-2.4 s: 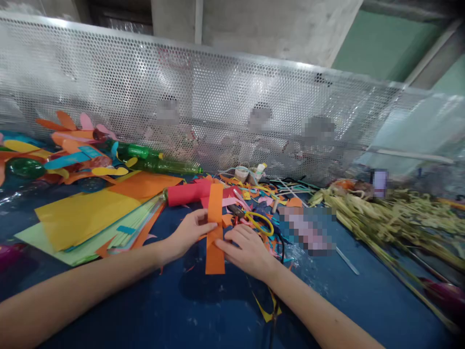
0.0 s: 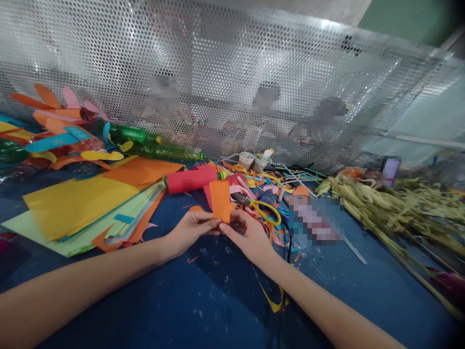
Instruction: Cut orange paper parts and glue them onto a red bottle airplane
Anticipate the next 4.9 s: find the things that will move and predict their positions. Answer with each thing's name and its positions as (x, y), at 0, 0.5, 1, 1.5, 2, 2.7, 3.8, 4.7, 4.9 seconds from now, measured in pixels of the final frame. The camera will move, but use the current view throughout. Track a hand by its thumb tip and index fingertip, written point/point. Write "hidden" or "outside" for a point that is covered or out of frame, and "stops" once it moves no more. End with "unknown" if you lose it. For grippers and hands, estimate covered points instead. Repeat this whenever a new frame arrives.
orange paper strip: (220, 202) (223, 200) (224, 198) (225, 198) (235, 194) (217, 204) (217, 215) (217, 208) (220, 207)
left hand: (223, 222)/(225, 223) (224, 224)/(227, 226) (222, 219)/(222, 225) (221, 220)/(220, 225) (216, 214)/(219, 219) (224, 227)/(225, 220) (215, 213)/(216, 214) (210, 205)/(211, 206) (209, 206)/(212, 209)
right hand: (222, 225)/(224, 221) (226, 222)/(230, 226) (228, 220)/(227, 223) (230, 218)/(228, 221) (238, 211)/(237, 216) (226, 220)/(227, 225) (225, 221)/(225, 225) (235, 214)/(232, 225) (239, 211)/(233, 220)

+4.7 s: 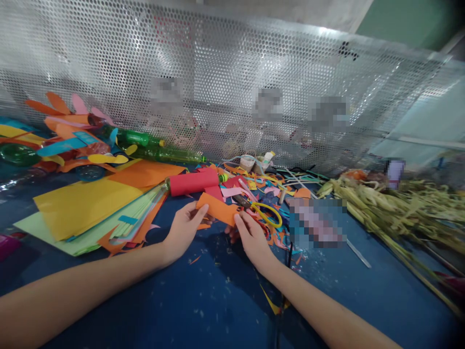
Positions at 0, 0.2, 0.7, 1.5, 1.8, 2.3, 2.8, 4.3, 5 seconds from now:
orange paper strip: (218, 209) (221, 208) (220, 209) (218, 212) (229, 229) (224, 231) (220, 232) (236, 273) (224, 290)
pink pen: (246, 189) (246, 189) (246, 189) (246, 189) (246, 189) (246, 189) (246, 189) (256, 203) (255, 180)
left hand: (211, 207)/(213, 207) (211, 208)/(213, 211) (211, 209)/(214, 211) (213, 211)/(209, 214) (221, 222)/(215, 224) (224, 231)/(231, 222) (222, 229)/(229, 212) (227, 242)/(230, 246) (230, 252)/(225, 258)
right hand: (236, 215)/(233, 227) (240, 213)/(234, 221) (239, 212)/(234, 217) (232, 220)/(235, 210) (240, 215)/(239, 212) (236, 214)/(234, 227) (250, 217)/(256, 214) (251, 204)/(249, 205) (258, 175)/(248, 172)

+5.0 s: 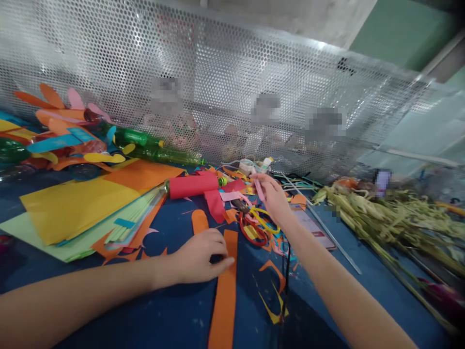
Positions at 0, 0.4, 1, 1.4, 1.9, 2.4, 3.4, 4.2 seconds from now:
orange paper strip: (225, 291) (225, 291) (225, 291) (225, 291) (227, 305) (242, 304) stops
pink pen: (259, 188) (256, 249) (258, 255) (261, 256) (258, 234) (251, 243) stops
left hand: (232, 259)/(226, 265) (232, 252)/(237, 241) (233, 255)/(229, 258) (236, 257)/(232, 262) (236, 289)/(241, 260) (237, 312)/(234, 272) stops
right hand: (260, 181)/(250, 178) (240, 237)/(240, 247) (237, 243)/(244, 252) (240, 244)/(245, 254) (258, 227)/(256, 235) (242, 235)/(250, 245) (239, 240)/(247, 248) (242, 237)/(250, 244)

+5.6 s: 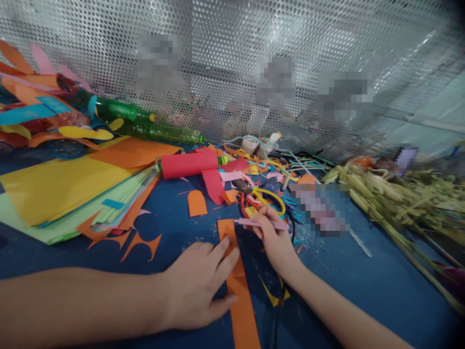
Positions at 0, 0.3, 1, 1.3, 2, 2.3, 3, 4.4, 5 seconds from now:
pink pen: (260, 224) (255, 233) (248, 236) (248, 236) (247, 235) (248, 232) (252, 231) (260, 230) (259, 230)
right hand: (254, 213)/(261, 224) (243, 220)/(251, 230) (234, 226)/(244, 234) (233, 227)/(243, 234) (232, 227)/(242, 233) (232, 225)/(241, 230) (237, 221)/(248, 229) (249, 219)/(259, 230) (247, 219)/(258, 231)

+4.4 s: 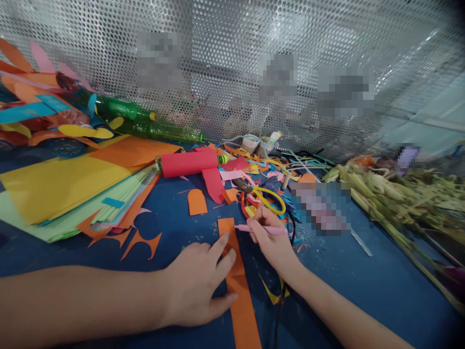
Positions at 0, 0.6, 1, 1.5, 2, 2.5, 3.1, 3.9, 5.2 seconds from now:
pink pen: (260, 229) (259, 229) (259, 229) (260, 229) (270, 223) (260, 230) (247, 227) (264, 204) hidden
left hand: (233, 293)/(233, 255) (233, 292)/(234, 254) (233, 294)/(234, 254) (233, 293)/(233, 254) (234, 290)/(236, 248) (220, 231)/(227, 220) (224, 238)/(229, 237) (221, 222)/(223, 210) (223, 217)/(225, 195)
right hand: (249, 218)/(259, 228) (247, 218)/(258, 230) (248, 219)/(258, 230) (248, 220)/(260, 230) (259, 207)/(267, 222) (257, 213)/(258, 227) (252, 212)/(249, 225) (267, 202)/(259, 202) (246, 202)/(251, 219)

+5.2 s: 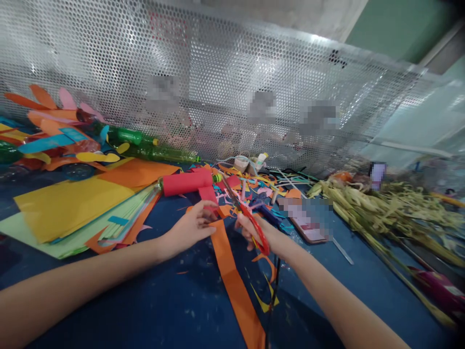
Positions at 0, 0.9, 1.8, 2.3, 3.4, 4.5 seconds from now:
orange paper strip: (232, 281) (211, 261) (208, 251) (209, 253) (212, 244) (193, 243)
red and yellow handled scissors: (247, 217) (241, 221) (232, 240) (232, 238) (233, 237) (234, 234)
left hand: (217, 229)/(218, 209) (217, 213)/(222, 210) (211, 202)/(216, 201) (211, 203)/(215, 202) (211, 204)/(215, 201) (209, 200)/(212, 199)
right hand: (235, 215)/(241, 230) (237, 214)/(223, 230) (222, 241)/(216, 239) (222, 239)/(221, 244) (223, 237)/(232, 256) (224, 233)/(237, 249)

